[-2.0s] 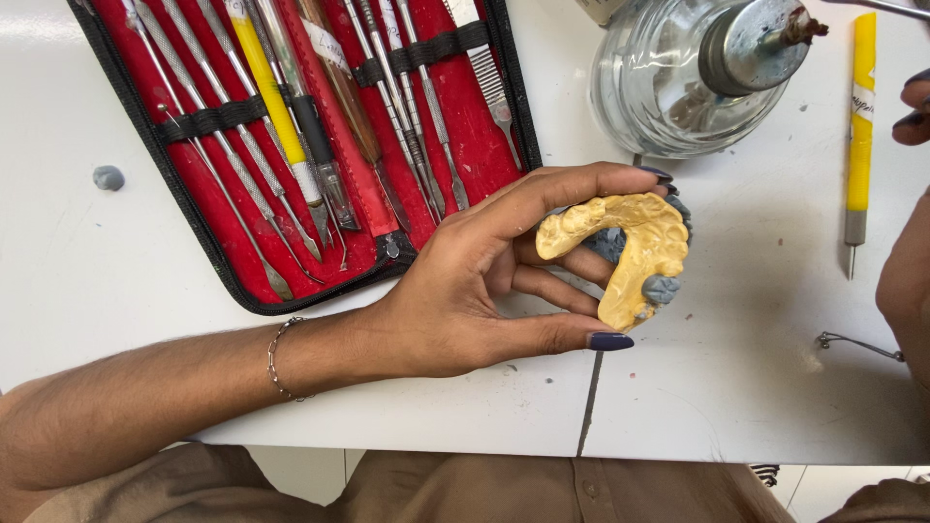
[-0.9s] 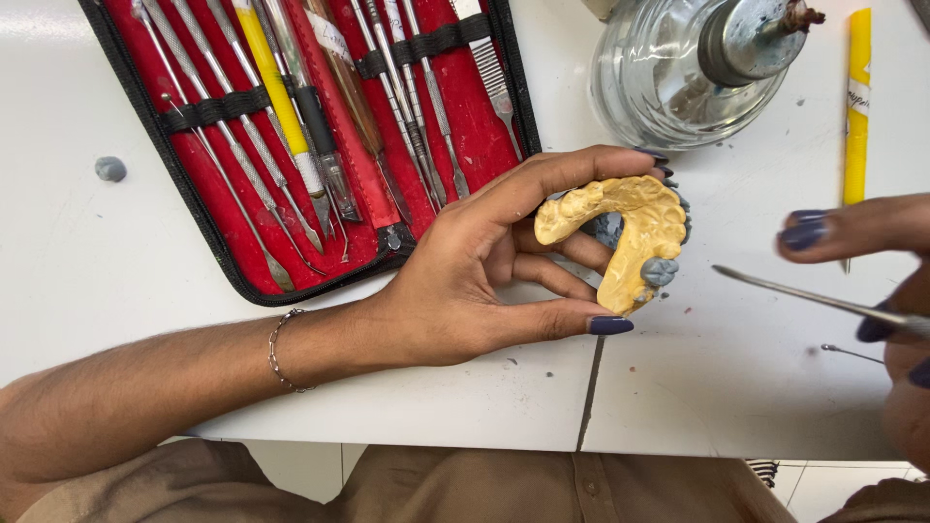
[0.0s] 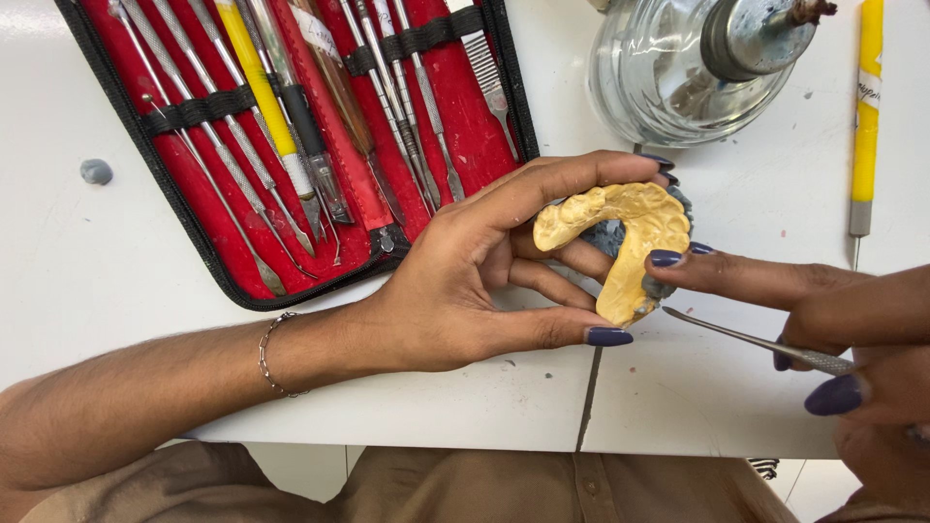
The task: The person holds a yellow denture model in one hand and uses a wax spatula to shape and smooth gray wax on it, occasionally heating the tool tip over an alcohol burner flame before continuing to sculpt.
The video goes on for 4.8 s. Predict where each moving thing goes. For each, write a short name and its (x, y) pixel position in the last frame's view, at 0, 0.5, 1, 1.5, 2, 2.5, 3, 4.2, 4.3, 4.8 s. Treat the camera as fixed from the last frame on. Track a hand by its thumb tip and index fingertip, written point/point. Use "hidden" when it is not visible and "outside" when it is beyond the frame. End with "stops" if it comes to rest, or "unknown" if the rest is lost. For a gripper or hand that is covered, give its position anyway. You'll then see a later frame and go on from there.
yellow denture model: (639, 230) (639, 231) (638, 232) (639, 231) (639, 231) (639, 231) (640, 232) (638, 229) (638, 226) (632, 212)
metal wax spatula: (817, 359) (816, 357) (814, 356) (815, 357) (814, 362) (814, 362) (855, 374) (915, 42) (918, 40) (918, 22)
left hand: (595, 326)/(632, 163) (597, 328)/(634, 161) (598, 329)/(635, 163) (598, 328)/(636, 163) (598, 327)/(633, 163) (600, 328)/(634, 163) (596, 327)/(634, 165) (589, 317)/(608, 172) (587, 317)/(608, 170) (561, 298)/(613, 142)
right hand: (754, 435)/(773, 431) (749, 431)/(766, 425) (749, 426)/(764, 418) (747, 418)/(756, 411) (745, 412)/(751, 403) (746, 404)/(750, 393) (769, 383)/(768, 374) (876, 195)/(863, 208) (878, 194)/(864, 207) (886, 177)/(868, 192)

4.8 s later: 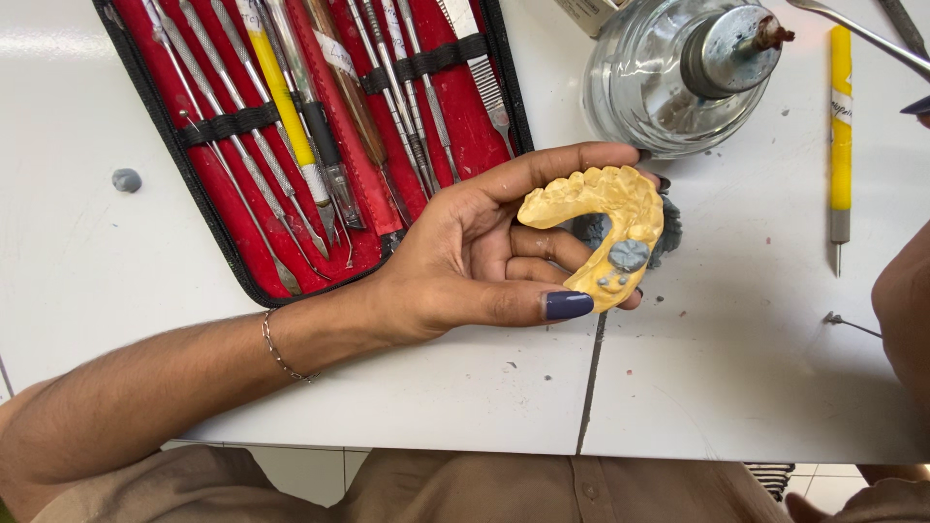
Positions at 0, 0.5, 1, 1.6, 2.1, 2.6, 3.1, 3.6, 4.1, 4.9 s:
yellow denture model: (623, 219) (624, 219) (628, 224) (615, 229) (614, 230) (616, 226) (622, 227) (623, 225) (630, 232) (635, 249)
metal wax spatula: (889, 48) (891, 51) (902, 41) (835, 150) (823, 130) (834, 140) (906, 35) (904, 39) (880, 281) (814, 361)
left hand: (558, 299)/(606, 156) (555, 303)/(607, 158) (568, 315)/(606, 153) (567, 329)/(589, 175) (570, 327)/(590, 177) (579, 321)/(591, 181) (587, 322)/(602, 180) (589, 312)/(605, 176) (593, 320)/(612, 182) (599, 338)/(624, 195)
right hand: (867, 191)/(852, 205) (876, 177)/(858, 193) (888, 178)/(866, 190) (739, 183)/(726, 203) (727, 179)/(709, 187) (856, 120)/(804, 155) (896, 97)/(848, 125) (883, 100)/(848, 121) (842, 280)/(845, 272) (742, 483)/(713, 402)

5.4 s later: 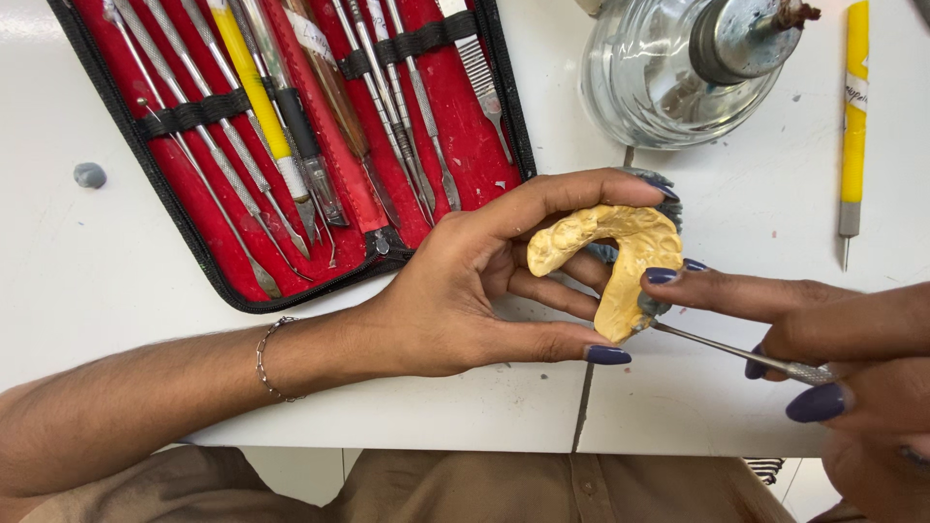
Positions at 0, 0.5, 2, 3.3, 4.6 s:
yellow denture model: (634, 251) (636, 252) (623, 237) (603, 213) (619, 233)
metal wax spatula: (806, 373) (808, 387) (894, 75) (846, 157) (805, 348)
left hand: (595, 348)/(632, 190) (591, 346)/(625, 196) (593, 335)/(616, 179) (574, 318)/(575, 155) (592, 332)/(622, 166)
right hand: (765, 381)/(795, 381) (743, 403)/(789, 412) outside/(900, 151) (911, 131)/(851, 180) (841, 365)/(776, 383)

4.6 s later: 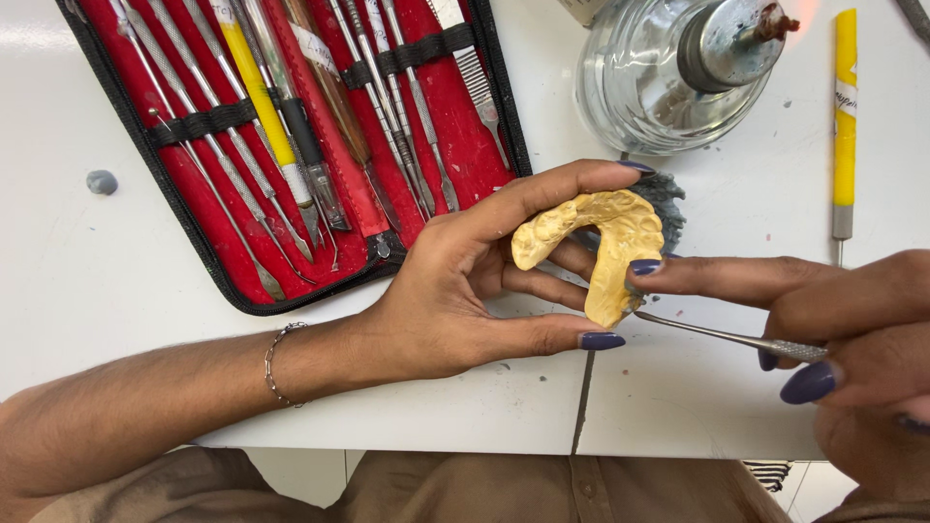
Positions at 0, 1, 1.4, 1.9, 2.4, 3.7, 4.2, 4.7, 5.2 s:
metal wax spatula: (799, 350) (795, 361) (789, 360) (794, 363) (794, 363) (800, 360) (795, 368) (799, 368) (861, 256)
left hand: (588, 334)/(617, 171) (590, 333)/(617, 176) (590, 333)/(621, 176) (589, 335)/(617, 178) (589, 335)/(621, 178) (588, 336)/(618, 178) (590, 333)/(616, 180) (587, 337)/(618, 185) (586, 337)/(610, 195)
right hand: (834, 367)/(771, 385) (724, 439)/(770, 430) (770, 391)/(798, 420) (777, 398)/(802, 426) (716, 435)/(786, 422) (754, 391)/(831, 427) (767, 420)/(785, 426) (737, 449)/(798, 418) (876, 218)/(820, 231)

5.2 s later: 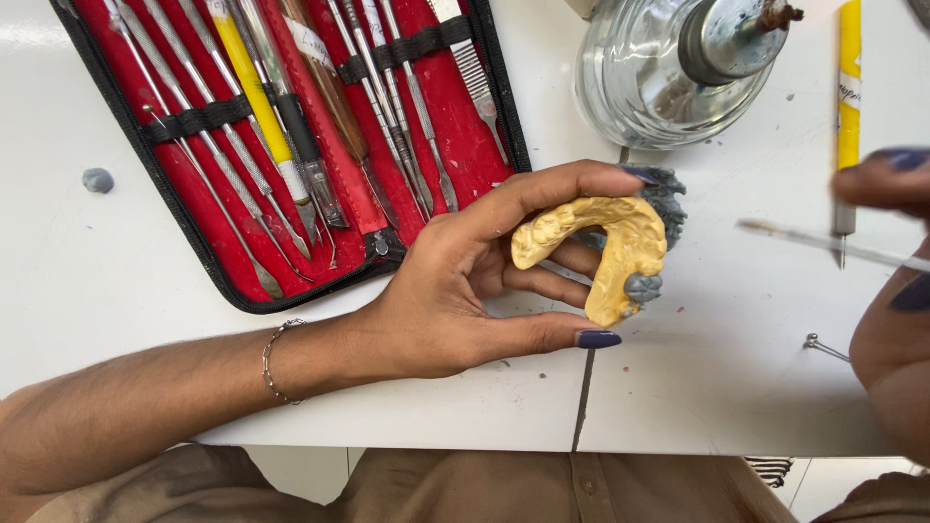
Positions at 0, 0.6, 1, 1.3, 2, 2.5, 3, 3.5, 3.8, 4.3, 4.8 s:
yellow denture model: (620, 241) (620, 231) (622, 233) (621, 236) (618, 247) (598, 235) (598, 240) (607, 241) (609, 239) (615, 241) (623, 244)
metal wax spatula: (865, 251) (900, 84) (909, 79) (912, 64) (917, 64) (859, 144) (844, 138) (927, 85) (927, 54) (906, 90) (791, 364)
left hand: (587, 333)/(610, 190) (578, 324)/(609, 176) (567, 326)/(605, 167) (569, 332)/(608, 174) (571, 355)/(605, 198) (556, 343)/(579, 187) (557, 340)/(581, 192) (565, 340)/(590, 191) (569, 337)/(593, 183) (570, 330)/(589, 191) (583, 337)/(606, 190)
right hand: (880, 213)/(823, 227) outside/(873, 140) outside/(876, 137) outside/(876, 134) (929, 122)/(872, 145) (774, 162)/(745, 172) (750, 167)/(719, 184) outside/(917, 164) outside/(900, 144) outside/(888, 201) (897, 372)/(807, 365)

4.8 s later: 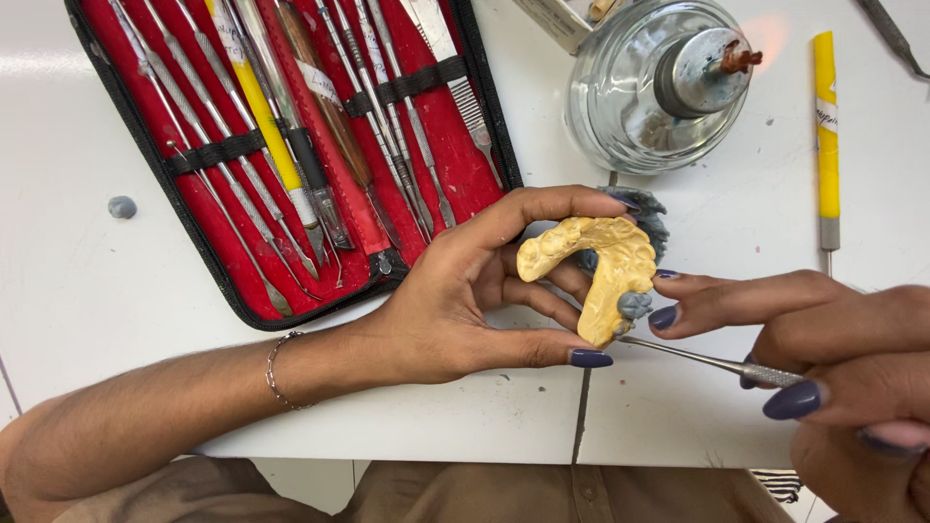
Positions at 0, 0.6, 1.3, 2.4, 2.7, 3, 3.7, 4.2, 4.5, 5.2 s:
yellow denture model: (612, 261) (615, 263) (620, 274) (621, 275) (621, 276) (622, 278) (627, 279) (624, 283) (621, 279) (599, 275)
metal wax spatula: (773, 376) (795, 376) (793, 396) (795, 402) (797, 407) (798, 413) (848, 353) (891, 64) (885, 73) (816, 193)
left hand: (575, 350)/(595, 211) (578, 352)/(603, 213) (575, 361)/(609, 227) (577, 364)/(611, 225) (576, 368)/(612, 224) (579, 370)/(613, 227) (580, 377)/(617, 231) (579, 363)/(616, 238) (576, 363)/(606, 236) (550, 374)/(584, 228)
right hand: (870, 384)/(788, 377) (773, 398)/(808, 417) (759, 428)/(817, 437) (757, 433)/(812, 443) (758, 436)/(813, 445) (762, 437)/(812, 446) (806, 367)/(818, 348) (870, 226)/(861, 220) (891, 204)/(870, 201) (783, 188)/(753, 197)

